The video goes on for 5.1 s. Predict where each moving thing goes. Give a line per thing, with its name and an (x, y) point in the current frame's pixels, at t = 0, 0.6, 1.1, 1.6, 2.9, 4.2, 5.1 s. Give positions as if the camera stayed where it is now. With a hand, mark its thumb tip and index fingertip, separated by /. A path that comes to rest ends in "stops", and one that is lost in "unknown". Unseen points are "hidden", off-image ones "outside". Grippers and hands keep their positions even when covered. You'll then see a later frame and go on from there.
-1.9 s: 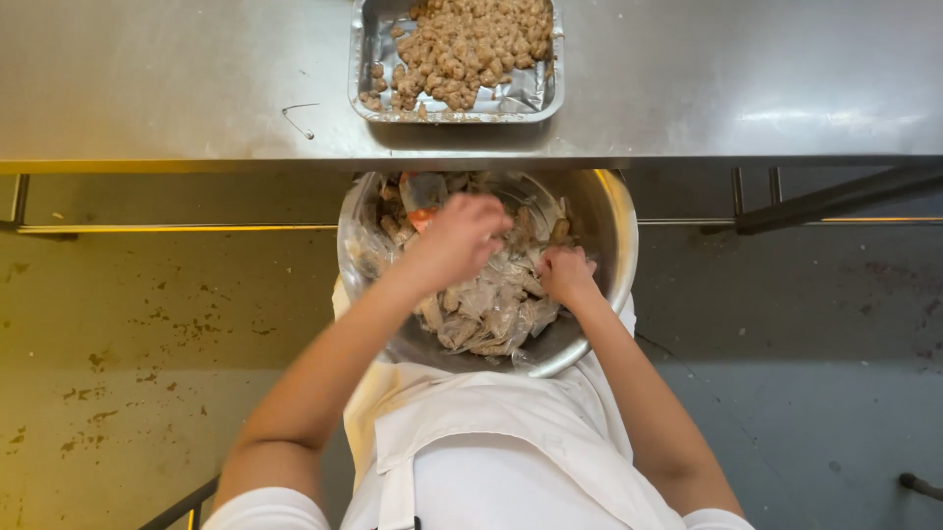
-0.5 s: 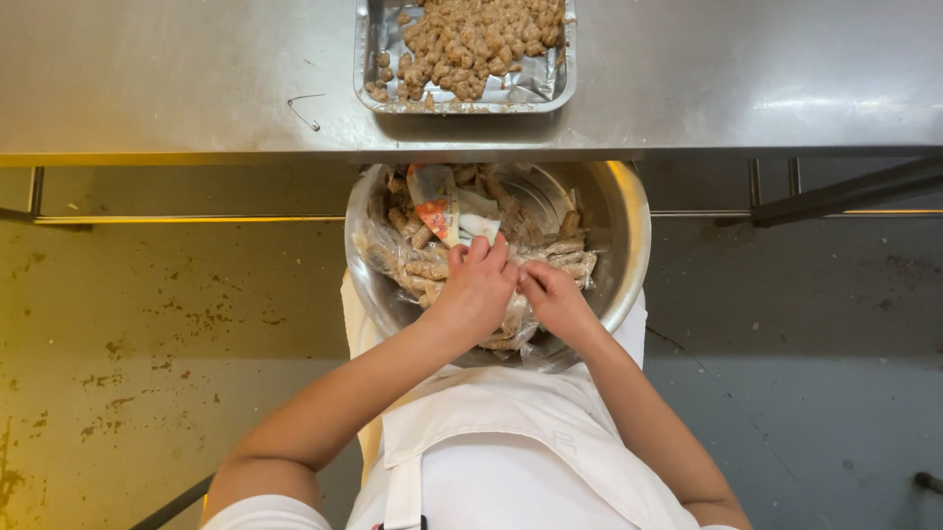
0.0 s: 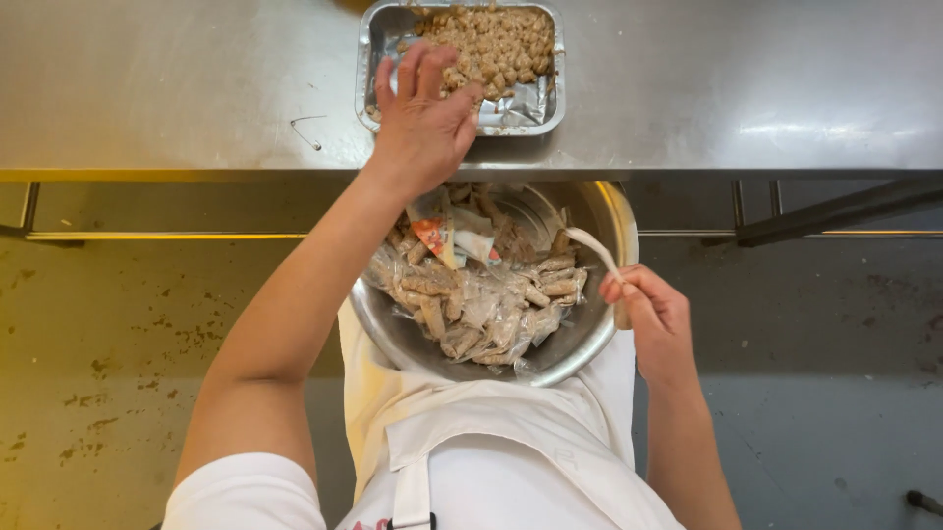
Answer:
white cloth with orange cartoon print: (449, 236) (449, 236) (449, 236) (449, 236) (449, 236) (429, 214) (408, 212)
open safety pin: (304, 131) (304, 131) (290, 146) hidden (285, 112) stops
small plastic-wrapped sausage: (620, 302) (509, 261) (483, 286) (491, 263) (513, 282) (507, 234) hidden
left hand: (474, 119)/(477, 98) (494, 260)/(501, 254) (319, 166)/(292, 122) (471, 241)/(492, 236) (508, 282)/(506, 279) (468, 201)/(441, 153) (497, 301)/(498, 291)
right hand: (627, 288)/(609, 307) (523, 245)/(518, 243) (512, 268)/(504, 270) (515, 252)/(511, 252) (510, 280)/(519, 272) (512, 215)/(498, 218) (538, 251)/(534, 254)

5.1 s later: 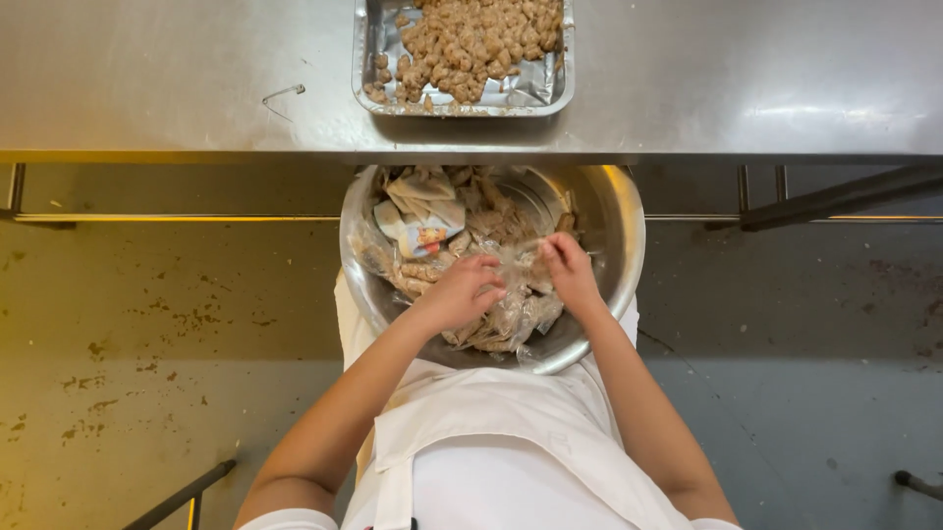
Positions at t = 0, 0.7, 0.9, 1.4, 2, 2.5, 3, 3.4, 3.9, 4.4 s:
white cloth with orange cartoon print: (421, 215) (421, 215) (421, 215) (421, 215) (421, 215) (421, 215) (421, 215) (421, 215) (412, 211) (479, 258)
small plastic-wrapped sausage: (545, 258) (520, 299) (519, 284) (564, 263) (533, 248) (487, 270) (503, 280) (496, 281) (507, 302) hidden
left hand: (502, 298)/(503, 288) (441, 198)/(449, 187) (511, 274)/(527, 243) (506, 181)/(500, 175) (434, 212)/(438, 158) (483, 239)/(490, 248) (494, 281)/(493, 276) (493, 283)/(491, 272) (463, 241)/(461, 218) (460, 255)/(471, 266)
right hand: (543, 246)/(539, 248) (517, 275)/(507, 286) (515, 260)/(510, 280) (566, 259)/(549, 278) (526, 247)/(527, 251) (503, 244)/(500, 246) (500, 275)/(498, 266) (492, 277)/(501, 269) (507, 275)/(497, 280) (471, 288)/(464, 286)

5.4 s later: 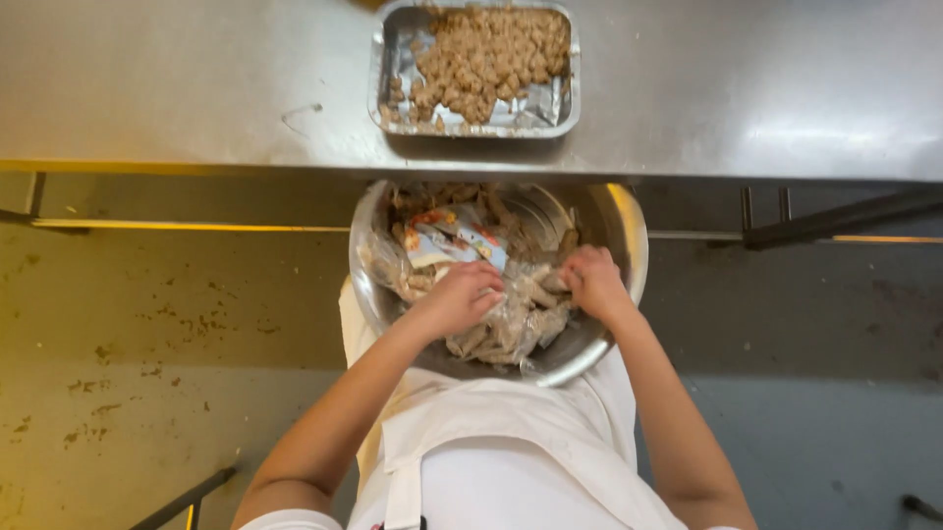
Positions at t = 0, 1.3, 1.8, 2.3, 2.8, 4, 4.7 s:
small plastic-wrapped sausage: (560, 278) (520, 305) (544, 298) (548, 279) (504, 278) (508, 302) (530, 311)
left hand: (500, 298)/(503, 292) (467, 225)/(487, 214) (504, 275)/(509, 265) (434, 231)/(429, 184) (496, 250)/(501, 252) (500, 305)/(499, 298) (494, 270)/(495, 252)
right hand: (564, 275)/(568, 275) (519, 280)/(511, 298) (542, 294)/(534, 305) (543, 275)/(543, 280) (501, 279)/(503, 270) (510, 298)/(516, 287) (527, 285)/(515, 290)

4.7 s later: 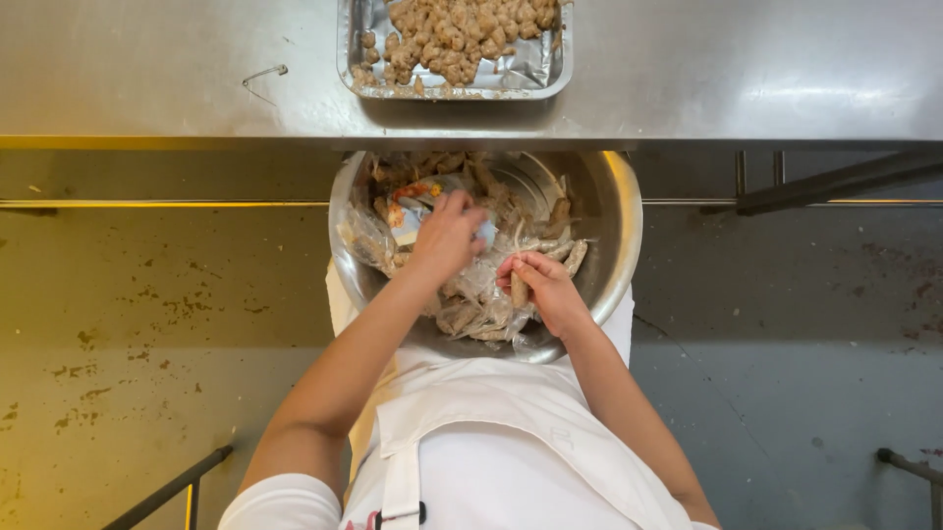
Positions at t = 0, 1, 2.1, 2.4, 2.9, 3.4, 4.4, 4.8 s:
white cloth with orange cartoon print: (430, 215) (404, 217) stops
small plastic-wrapped sausage: hidden hidden (520, 291) (519, 274) (604, 266) (500, 247) (496, 272) (491, 283)
left hand: (481, 245)/(482, 225) (465, 278)/(480, 258) (491, 197)/(504, 202) (507, 271)/(523, 239) (420, 106)/(422, 126) (494, 260)/(482, 228) (490, 275)/(486, 270) (487, 280)/(490, 272)
right hand: (515, 260)/(503, 266) (532, 233)/(536, 217) (521, 266)/(506, 275) (515, 257)/(503, 272) (608, 276)/(595, 287) (500, 245)/(503, 250) (501, 267)/(501, 256) (493, 280)/(490, 275)

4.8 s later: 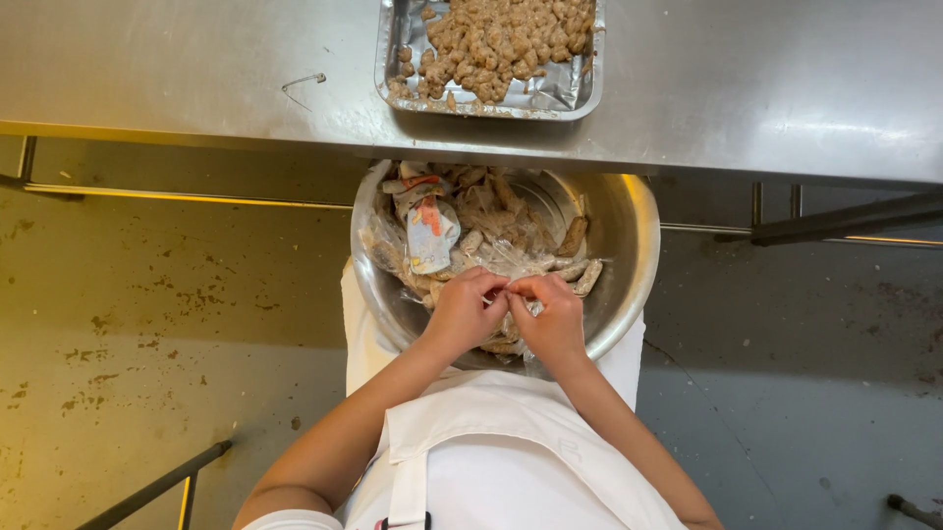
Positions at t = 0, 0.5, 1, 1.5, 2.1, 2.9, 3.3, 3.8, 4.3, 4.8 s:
white cloth with orange cartoon print: (427, 224) (418, 210) (483, 287) (444, 213) stops
small plastic-wrapped sausage: hidden hidden hidden hidden (563, 258) (526, 300) (525, 289) (645, 308) (520, 239) (502, 269)
left hand: (505, 294)/(509, 287) (471, 226)/(475, 219) (476, 255)/(481, 263) (478, 291)/(489, 277) (547, 269)/(544, 250) (491, 194)/(504, 215) (514, 289)/(514, 278) (483, 102)/(475, 105) (532, 252)/(541, 272) (497, 243)/(496, 246)
right hand: (511, 294)/(509, 290) (506, 278)/(494, 277) (492, 282)/(484, 277) (556, 251)/(546, 229) (564, 245)/(573, 245) (524, 280)/(509, 280) (523, 276)/(518, 290) (655, 295)/(634, 314) (540, 232)/(535, 232) (492, 271)/(491, 266)

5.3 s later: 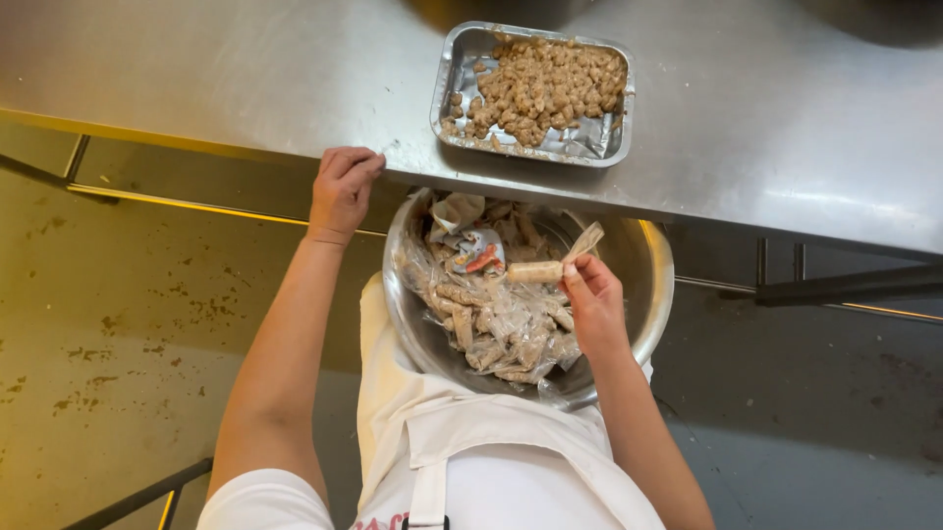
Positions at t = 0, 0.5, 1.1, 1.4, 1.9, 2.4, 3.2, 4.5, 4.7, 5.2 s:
white cloth with orange cartoon print: (473, 243) (473, 243) (473, 243) (473, 243) (473, 243) (473, 243) (550, 282) (505, 274) stops
open safety pin: (377, 152) (386, 140) (397, 124) stops
small plastic-wrapped sausage: (536, 272) (550, 270) (564, 300) (571, 316) (554, 321) (550, 323) hidden hidden hidden hidden
left hand: (379, 166)/(384, 160) (524, 266)/(525, 272) (553, 306)/(563, 294) (551, 312)/(549, 308) (537, 310)/(543, 298) (530, 305)/(535, 305) (550, 305)/(553, 277) (540, 350)/(540, 347) (538, 345)/(537, 341) (534, 242)/(547, 264)
right hand: (566, 265)/(564, 265) (556, 267)/(556, 267) (563, 297)/(564, 293) (559, 304)/(561, 296) (541, 314)/(546, 309) (538, 316)/(542, 312) (548, 297)/(537, 312) (551, 321)/(555, 310) (557, 317)/(565, 324) (551, 298)/(541, 308)

